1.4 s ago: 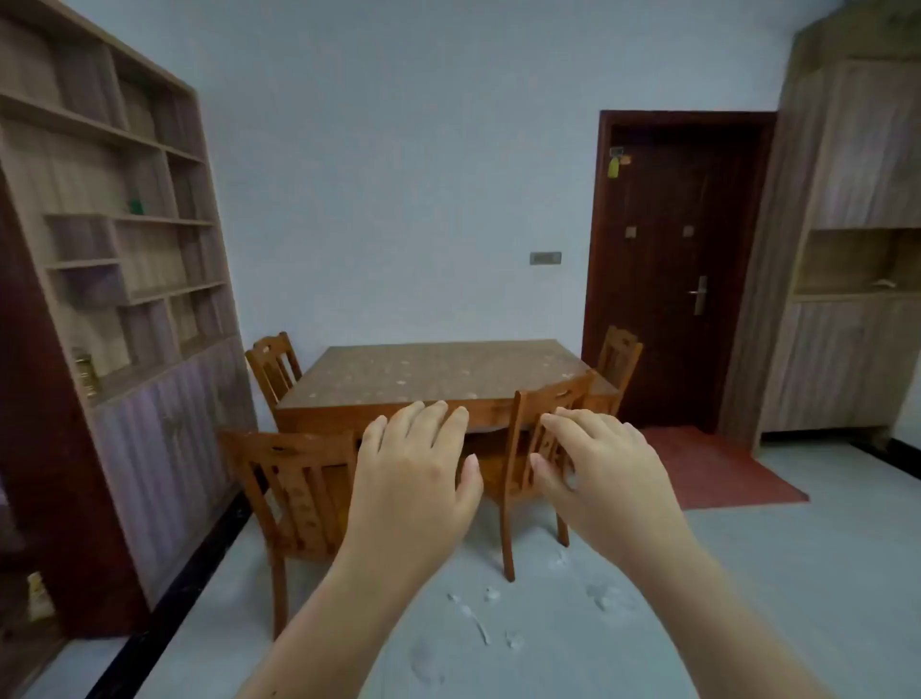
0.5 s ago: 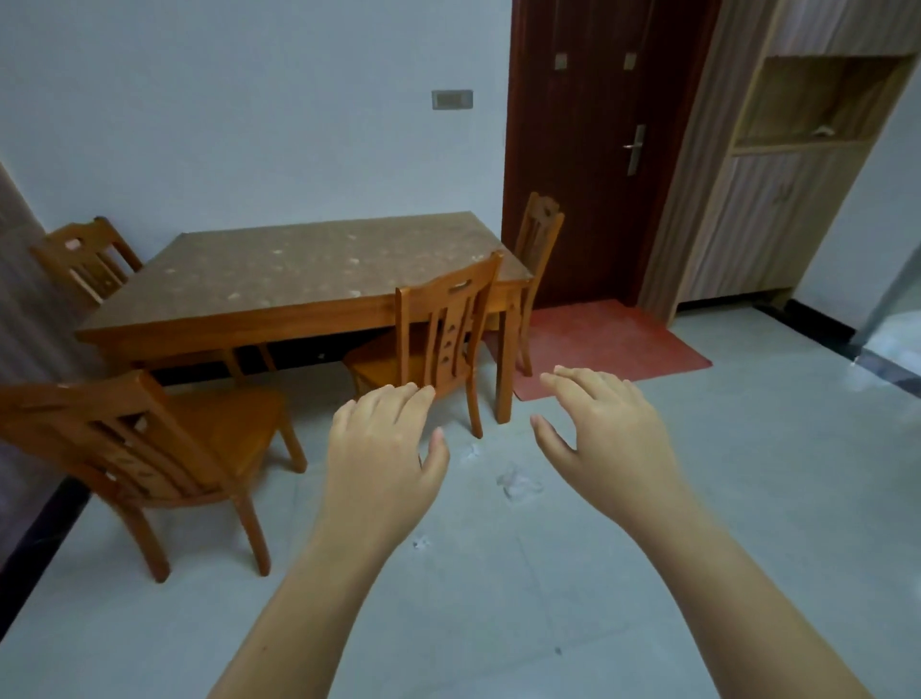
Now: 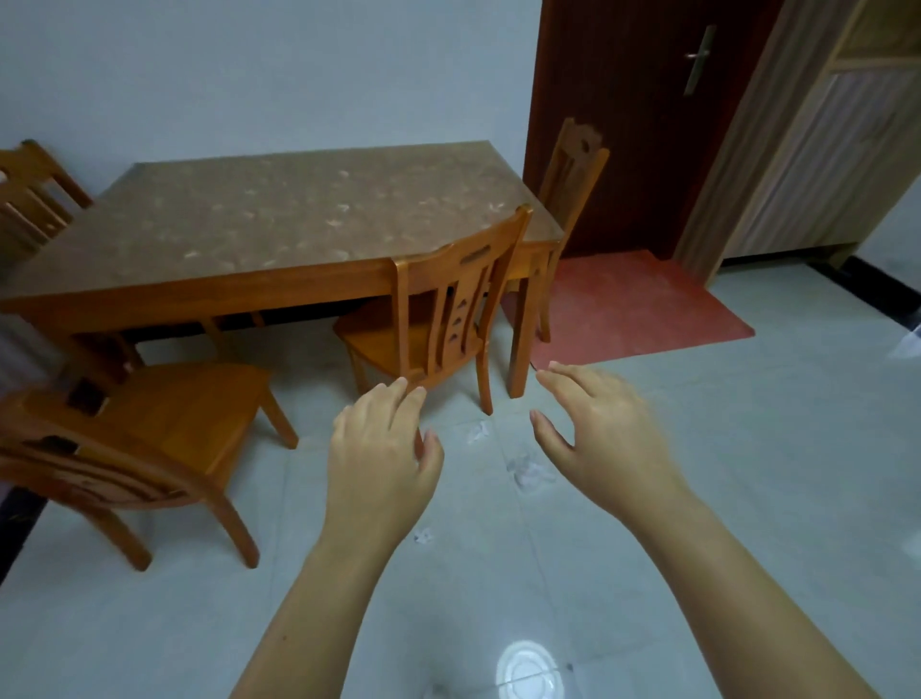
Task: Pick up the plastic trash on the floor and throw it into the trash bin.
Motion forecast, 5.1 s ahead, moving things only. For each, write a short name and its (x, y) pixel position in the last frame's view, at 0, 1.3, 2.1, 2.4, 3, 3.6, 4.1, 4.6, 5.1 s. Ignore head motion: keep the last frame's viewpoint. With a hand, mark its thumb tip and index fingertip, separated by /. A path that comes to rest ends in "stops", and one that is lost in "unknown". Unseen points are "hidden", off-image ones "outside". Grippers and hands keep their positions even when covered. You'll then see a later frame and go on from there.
clear plastic bag: (530, 471) (530, 471) (530, 471) (530, 471) (524, 475) (524, 479) (533, 466) (550, 387) (590, 333)
torn white tissue: (476, 431) (476, 431) (476, 431) (476, 431) (482, 433) (487, 444) (511, 437) (538, 368) (564, 302)
left hand: (429, 432)/(418, 397) (507, 399)/(502, 388) (482, 449)/(480, 438) (479, 446)/(475, 437) (479, 443)/(477, 434) (482, 452)/(483, 451) (502, 443)/(503, 440) (531, 369)/(528, 370) (563, 308)/(560, 311)
right hand: (540, 412)/(550, 397) (546, 391)/(548, 386) (525, 452)/(525, 440) (525, 461)/(526, 445) (525, 463)/(527, 449) (530, 466)/(528, 464) (546, 458)/(545, 455) (567, 386)/(567, 383) (608, 326)/(607, 327)

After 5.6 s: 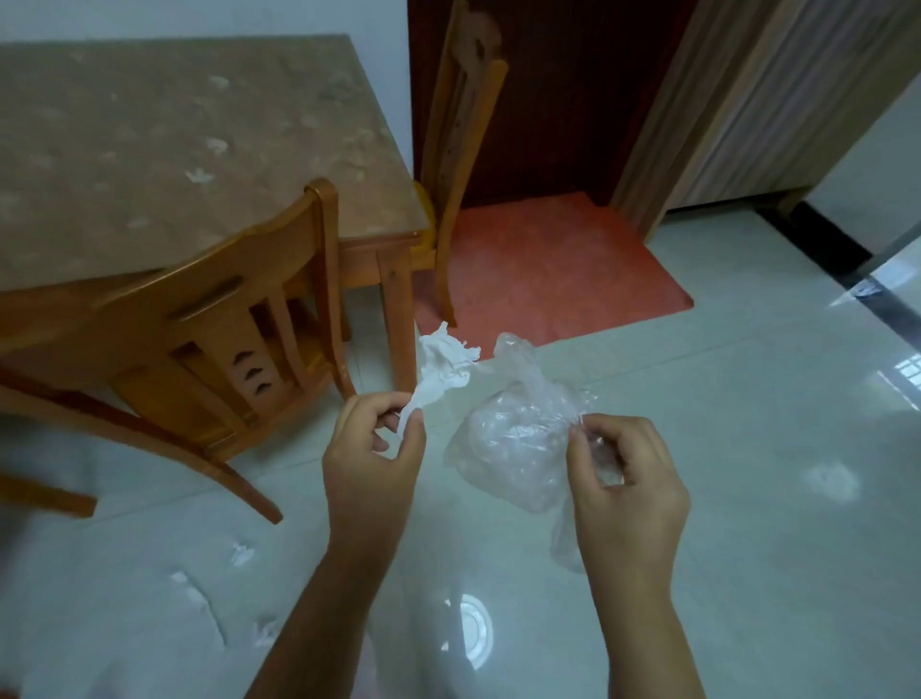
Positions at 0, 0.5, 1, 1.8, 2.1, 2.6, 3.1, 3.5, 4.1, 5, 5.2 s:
clear plastic bag: (518, 437) (396, 607) hidden hidden hidden hidden hidden hidden hidden hidden hidden
torn white tissue: (442, 363) (286, 553) hidden hidden hidden hidden hidden hidden hidden hidden hidden
left hand: (415, 409)/(413, 400) (247, 593)/(240, 590) unknown
right hand: (576, 430)/(572, 430) (475, 528)/(475, 529) outside unknown

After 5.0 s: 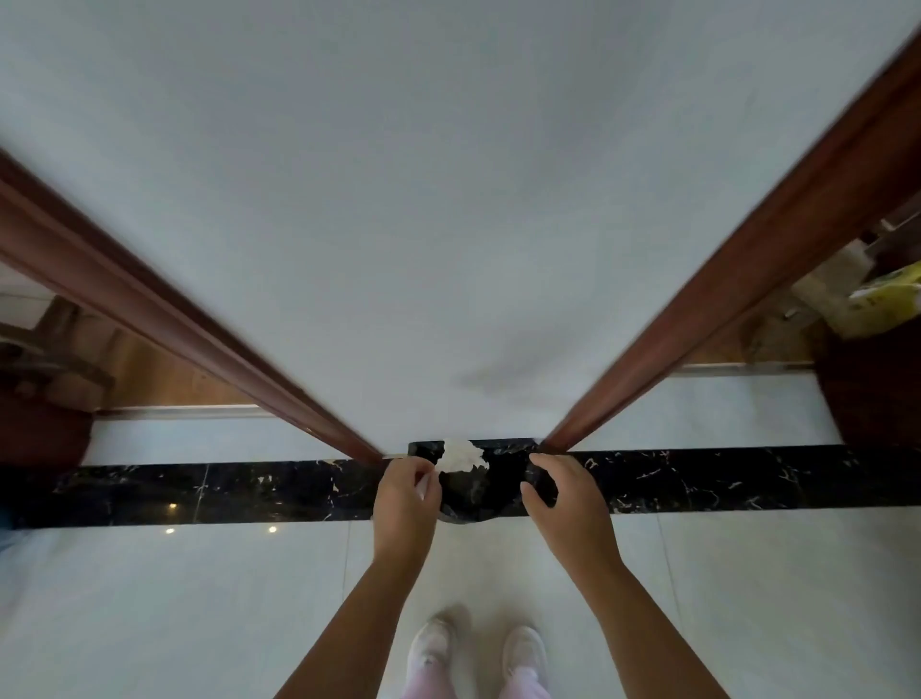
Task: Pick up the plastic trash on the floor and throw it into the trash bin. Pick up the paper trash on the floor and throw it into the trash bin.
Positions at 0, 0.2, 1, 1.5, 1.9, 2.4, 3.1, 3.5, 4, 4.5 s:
left hand: (432, 472)/(437, 472) (448, 455)/(450, 456) (472, 456)/(468, 446) (675, 544)/(652, 516) outside unknown
right hand: (524, 482)/(528, 454) (546, 469)/(550, 442) (555, 456)/(558, 433) (796, 561)/(802, 518) outside unknown

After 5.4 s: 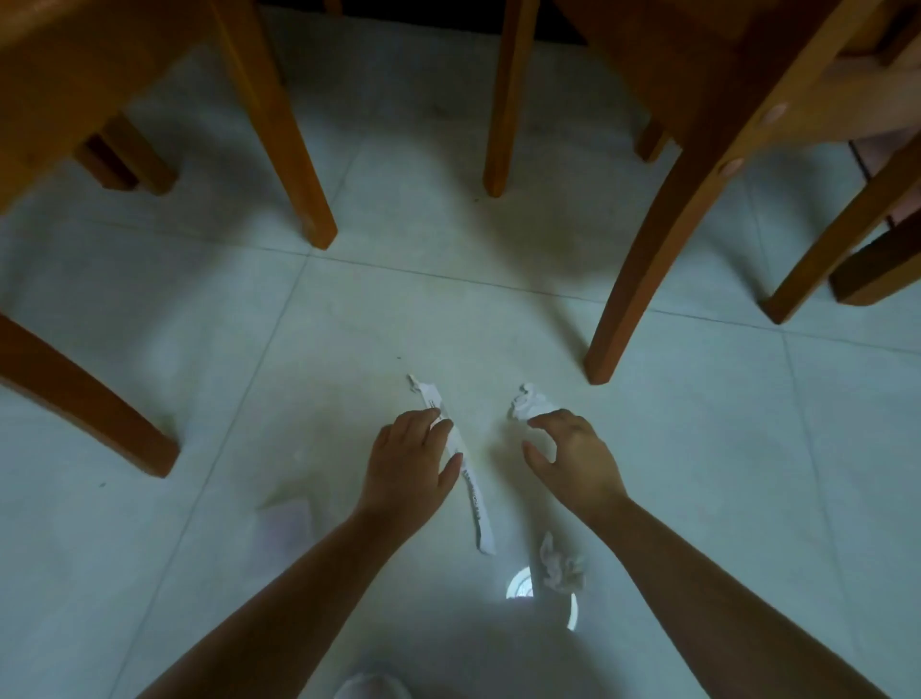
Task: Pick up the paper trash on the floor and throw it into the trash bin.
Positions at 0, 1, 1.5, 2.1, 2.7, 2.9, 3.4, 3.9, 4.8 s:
long white paper wrapper: (459, 458) (467, 461) (481, 473) (476, 449) (393, 449) (308, 304) hidden hidden hidden
small crumpled printed paper: (530, 405) (521, 434) (522, 466) (517, 418) (461, 366) (466, 229) hidden hidden hidden
left hand: (456, 457)/(442, 438) (460, 460)/(448, 423) (451, 480)/(452, 475) (447, 469)/(450, 468) (339, 432)/(341, 446) (232, 278)/(219, 268) unknown
right hand: (527, 444)/(530, 419) (517, 440)/(509, 425) (522, 465)/(512, 463) (501, 417)/(496, 416) (407, 361)/(404, 368) (388, 205)/(381, 192) unknown

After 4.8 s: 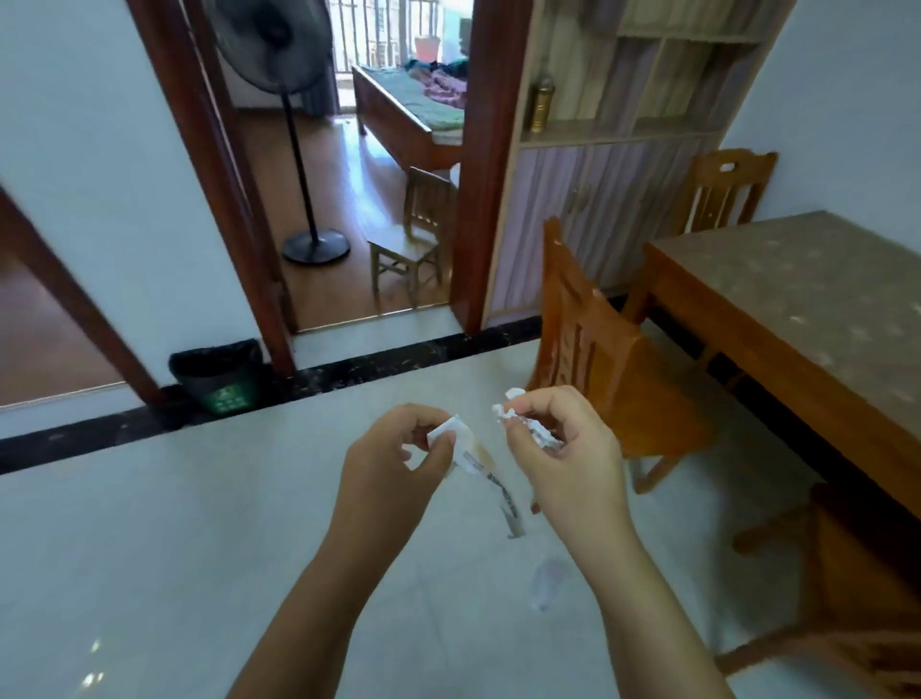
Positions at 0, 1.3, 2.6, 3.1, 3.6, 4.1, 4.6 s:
long white paper wrapper: (479, 461) (137, 244) (197, 339) (190, 322) hidden hidden hidden
small crumpled printed paper: (528, 422) (154, 212) (216, 334) hidden hidden hidden hidden
left hand: (455, 433)/(463, 432) (108, 228)/(114, 215) (183, 344)/(181, 343) (179, 325)/(174, 323) (149, 234)/(153, 235) (130, 155)/(140, 156) (222, 170)/(245, 173)
right hand: (498, 413)/(502, 414) (148, 216)/(138, 210) (214, 335)/(214, 334) (198, 313)/(198, 308) (167, 218)/(170, 212) (158, 156)/(173, 150) (244, 193)/(263, 175)

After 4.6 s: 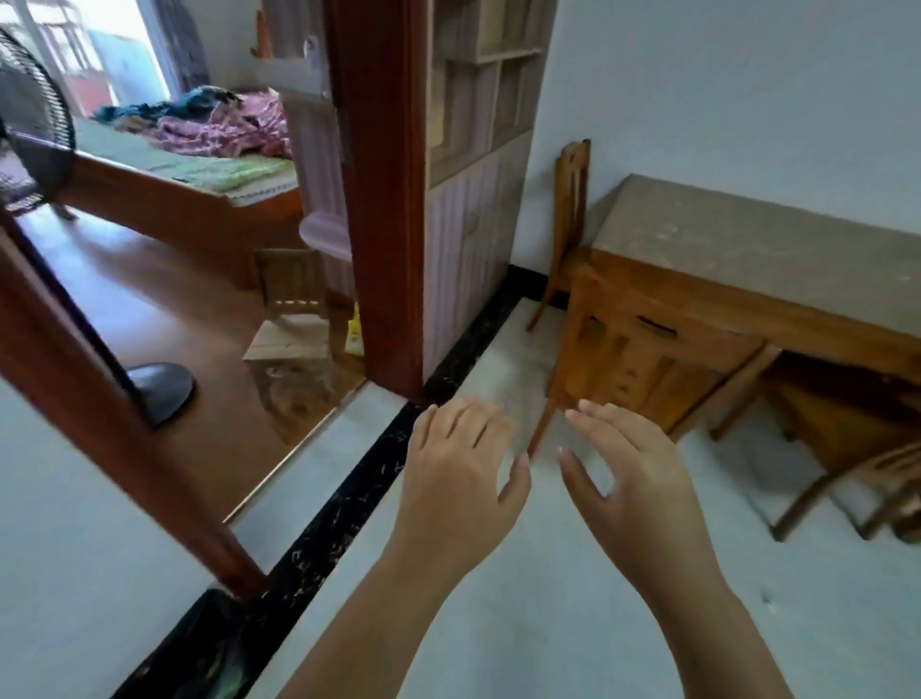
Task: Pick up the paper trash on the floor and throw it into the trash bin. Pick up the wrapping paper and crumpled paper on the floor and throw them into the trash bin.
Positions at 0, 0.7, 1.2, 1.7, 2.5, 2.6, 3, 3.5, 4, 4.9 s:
left hand: (524, 451)/(510, 427) outside outside outside (905, 447)/(884, 441) (874, 451)/(851, 451) (766, 492)/(756, 487) (702, 551)/(695, 541) (688, 581)/(675, 565) (691, 584)/(675, 571)
right hand: (558, 462)/(570, 418) outside outside outside outside (900, 449)/(888, 438) (794, 494)/(785, 485) (758, 550)/(746, 542) (763, 593)/(756, 575) (772, 606)/(762, 593)

